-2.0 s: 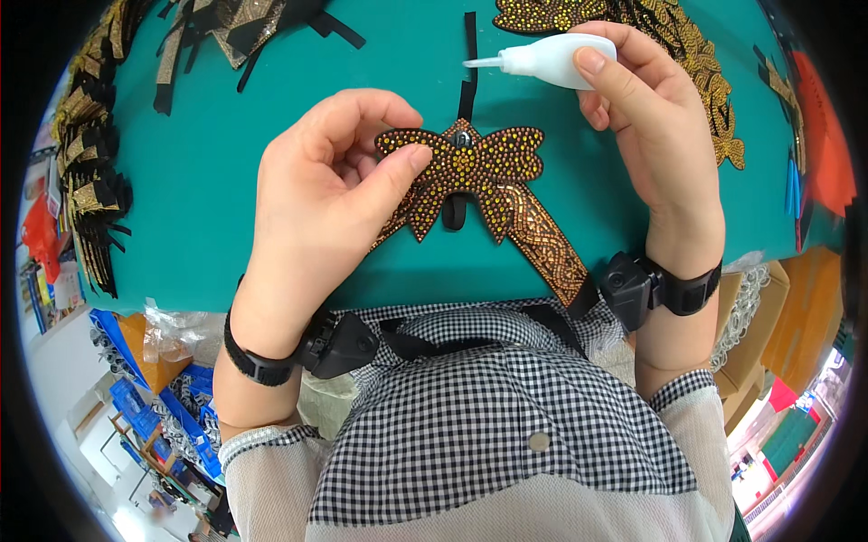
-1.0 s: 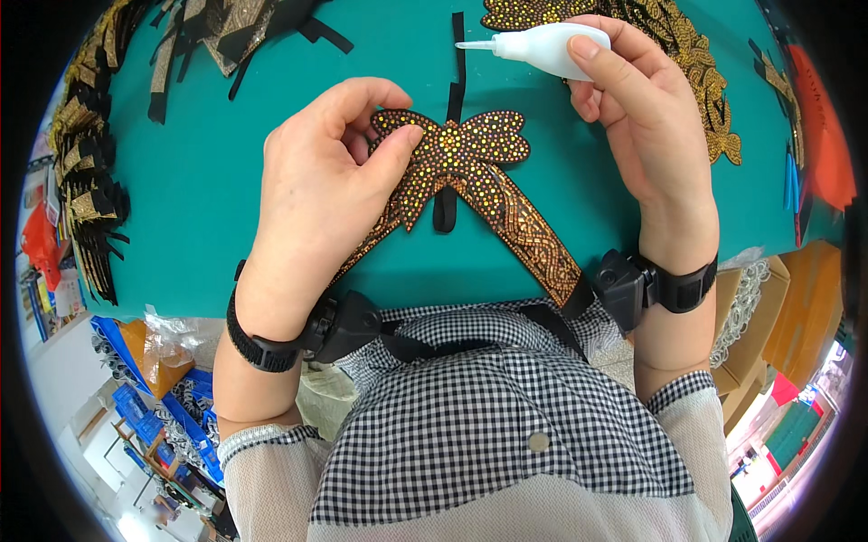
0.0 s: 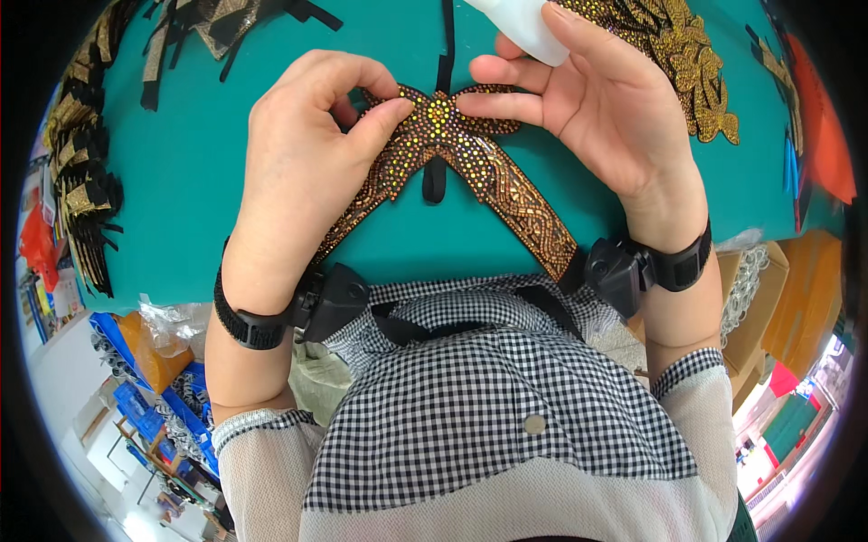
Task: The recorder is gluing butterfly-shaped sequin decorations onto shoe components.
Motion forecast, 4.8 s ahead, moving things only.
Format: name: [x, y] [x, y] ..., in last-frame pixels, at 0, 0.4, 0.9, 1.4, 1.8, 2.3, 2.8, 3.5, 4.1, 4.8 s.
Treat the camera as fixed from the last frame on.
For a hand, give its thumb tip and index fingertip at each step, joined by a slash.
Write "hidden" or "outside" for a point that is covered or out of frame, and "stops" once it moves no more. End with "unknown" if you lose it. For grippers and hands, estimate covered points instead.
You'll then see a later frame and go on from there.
white glue bottle: [522, 24] [487, 36] [484, 26] [617, 17] [612, 18] [607, 20] outside outside [644, 8] [650, 13]
gold sequin butterfly bow: [439, 125] [436, 127] [434, 121] [449, 118] [446, 117] [441, 114] [429, 121] [343, 99] [48, 210] [76, 190]
V-shaped rhinestone sandal strap: [494, 175] [494, 175] [494, 175] [494, 175] [494, 175] [494, 175] [494, 175] [404, 154] [61, 210] [87, 185]
left hand: [395, 106]/[380, 92] [399, 111]/[384, 93] [419, 164]/[428, 129] [392, 154]/[443, 114] [380, 146]/[436, 112] [376, 145]/[428, 116] [345, 187]/[332, 136] [276, 232]/[228, 199] [64, 255]/[56, 254] [84, 235]/[79, 233]
right hand: [562, 1]/[495, 4] [549, 14]/[471, 26] [537, 11]/[467, 18] outside outside outside outside [660, 7]/outside [662, 14]/[636, 6] [665, 20]/[643, 13]

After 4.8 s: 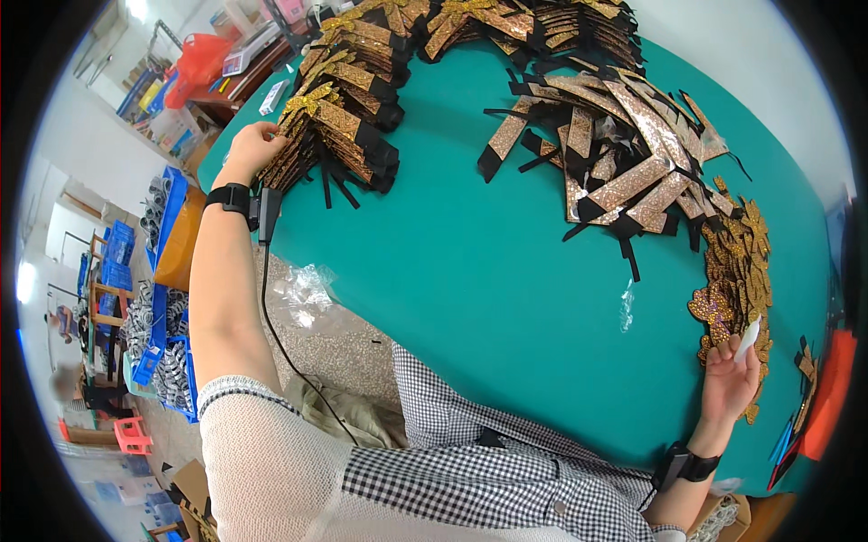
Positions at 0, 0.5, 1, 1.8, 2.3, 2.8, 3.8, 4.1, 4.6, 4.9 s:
white glue bottle: [747, 340] [745, 341] [743, 340] [748, 328] [754, 333] [759, 339] [684, 351] [689, 352] [687, 350] [688, 343]
V-shaped rhinestone sandal strap: [662, 163] [662, 163] [662, 163] [666, 160] [647, 175] [640, 322] [630, 369] [634, 360] stops
clear plastic film strip: hidden hidden hidden hidden hidden hidden hidden [516, 443] [309, 282] [307, 285]
left hand: [281, 139]/[274, 129] [277, 142]/[269, 140] [300, 74]/[297, 70] [629, 157]/[638, 133] [622, 138]/[646, 128] [625, 320]/[627, 296] [594, 424]/[604, 419] [453, 424]/[455, 418] [301, 258]/[290, 258] [294, 242]/[264, 209]
right hand: [752, 346]/[744, 339] [752, 350]/[746, 324] [752, 349]/[743, 328] [752, 343]/[748, 318] [753, 343]/[751, 324] [759, 353]/[755, 334] [683, 360]/[664, 332] [692, 364]/[675, 329] [691, 361]/[673, 329] [693, 357]/[678, 324]

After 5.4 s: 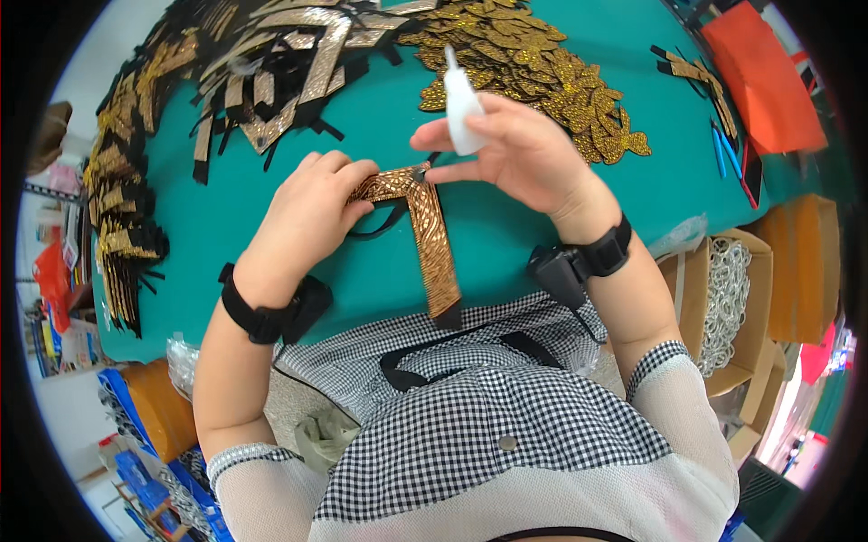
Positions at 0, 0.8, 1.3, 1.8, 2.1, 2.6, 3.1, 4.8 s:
white glue bottle: [462, 108] [602, 82] [595, 82] [508, 125] [484, 129] [479, 129] [477, 130] [496, 96]
V-shaped rhinestone sandal strap: [418, 187] [434, 171] stops
gold sequin butterfly bow: hidden [490, 118] [443, 54] [435, 190] [442, 201] [443, 198] [443, 197] [435, 178]
left hand: [362, 212]/[373, 171] [482, 112]/[482, 82] [426, 78]/[417, 78] [389, 191]/[387, 176] [399, 201]/[398, 185] [404, 198]/[406, 176] [402, 197]/[405, 176] [392, 168]/[391, 155]
right hand: [482, 108]/[440, 108] [616, 89]/[589, 81] [607, 89]/[582, 84] [521, 125]/[510, 102] [497, 120]/[486, 97] [489, 120]/[480, 102] [485, 118]/[479, 105] [514, 78]/[507, 73]

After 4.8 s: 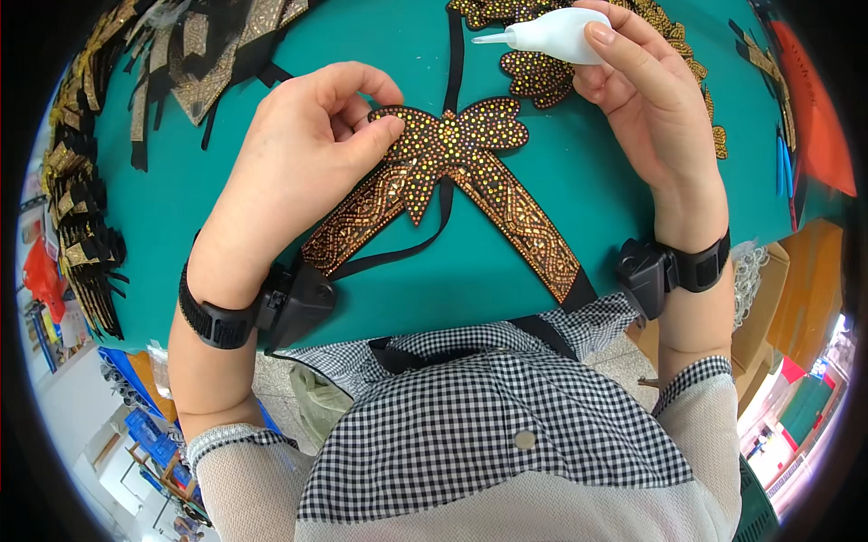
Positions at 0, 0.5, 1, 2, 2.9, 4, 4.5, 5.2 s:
white glue bottle: [556, 35] hidden hidden [563, 47] [571, 34] [612, 31] [624, 35] [636, 41]
V-shaped rhinestone sandal strap: [481, 179] [481, 179] [481, 179] [481, 179] [490, 186] [135, 166] [75, 228] [50, 217]
gold sequin butterfly bow: [448, 142] [449, 143] [448, 142] [463, 140] [452, 144] [101, 184] [60, 265] [42, 243]
left hand: [384, 127]/[383, 107] [383, 124]/[383, 103] [383, 123]/[380, 99] [426, 164]/[450, 136] [391, 215]/[389, 172] [126, 279]/[103, 268] [88, 311]/[81, 311] [58, 280]/[63, 287]

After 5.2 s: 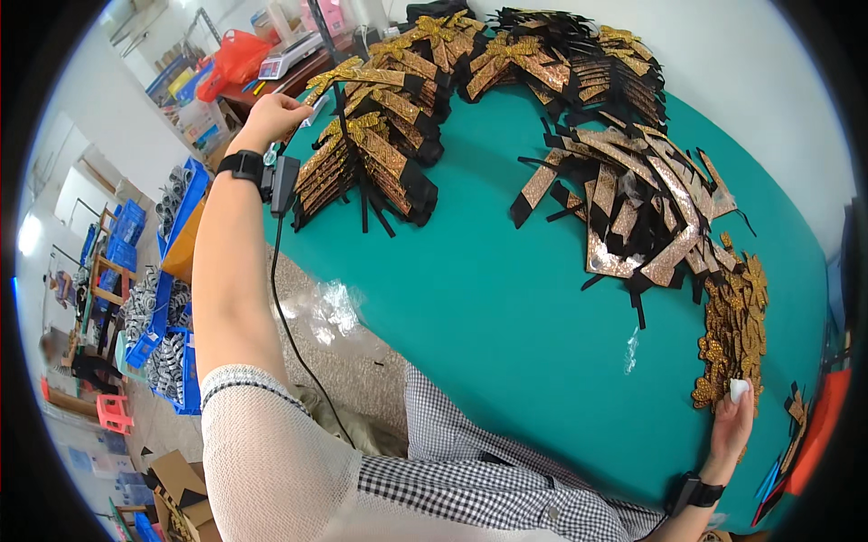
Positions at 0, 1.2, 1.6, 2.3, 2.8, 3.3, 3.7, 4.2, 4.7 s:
white glue bottle: [738, 389] [735, 401] [735, 394] [737, 386] [744, 383] [733, 384] [733, 381] [727, 381] [668, 369]
V-shaped rhinestone sandal strap: [366, 77] [380, 94] [406, 60] hidden hidden hidden hidden hidden hidden
gold sequin butterfly bow: [339, 73] [361, 85] [388, 51] hidden hidden hidden hidden hidden hidden
V-shaped rhinestone sandal strap: [692, 228] [692, 228] [692, 228] [685, 221] [650, 353] [633, 362] [637, 363] [637, 383] [647, 381]
left hand: [310, 112]/[299, 118] [334, 111]/[323, 116] [364, 65]/[356, 65] [668, 210]/[673, 197] [633, 373]/[642, 336] [620, 370]/[615, 355] [620, 367]/[622, 355] [606, 409]/[618, 403] [560, 464]/[561, 460]
right hand: [747, 392]/[747, 375] [745, 400]/[745, 386] [744, 397]/[744, 380] [750, 393]/[747, 376] [755, 391]/[751, 372] [745, 389]/[741, 370] [744, 384]/[740, 367] [741, 391]/[735, 367] [685, 377]/[675, 362]

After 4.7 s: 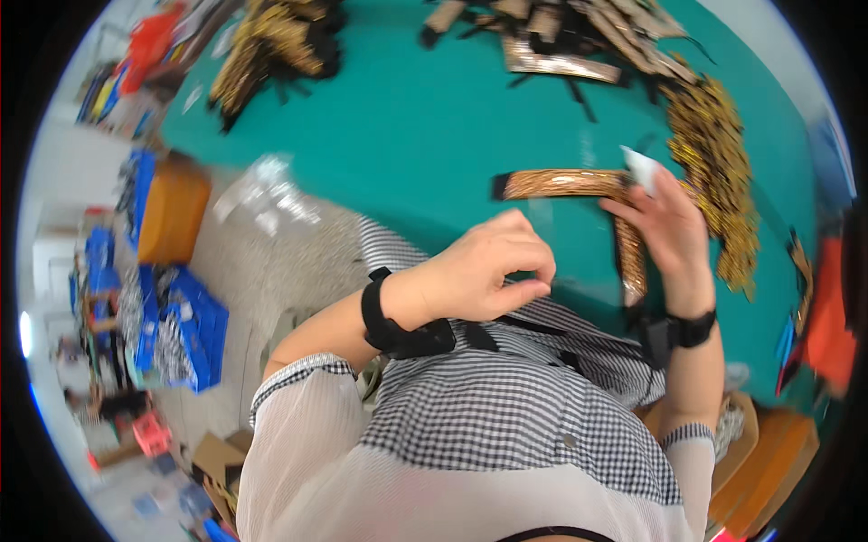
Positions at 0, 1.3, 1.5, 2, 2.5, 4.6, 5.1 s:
white glue bottle: [642, 169] [751, 220] [759, 242] [766, 240] [763, 235] [766, 261] [766, 267]
gold sequin butterfly bow: hidden [698, 202] [698, 202] [701, 205] [693, 212] outside outside
pile of V-shaped sandal straps: [576, 34] [576, 34] [576, 34] [576, 34] [576, 34] [576, 34] [639, 47]
left hand: [536, 287]/[535, 279] [563, 184]/[583, 152] [580, 200]/[588, 167] [678, 199]/[679, 181] [672, 185]/[667, 171] outside [568, 1]/[565, 2]
right hand: [664, 176]/[647, 162] [764, 232]/[752, 207] [769, 249]/[760, 230] [776, 251]/[768, 229] [775, 246]/[767, 227] [773, 264]/[770, 247] [773, 267]/[771, 249]

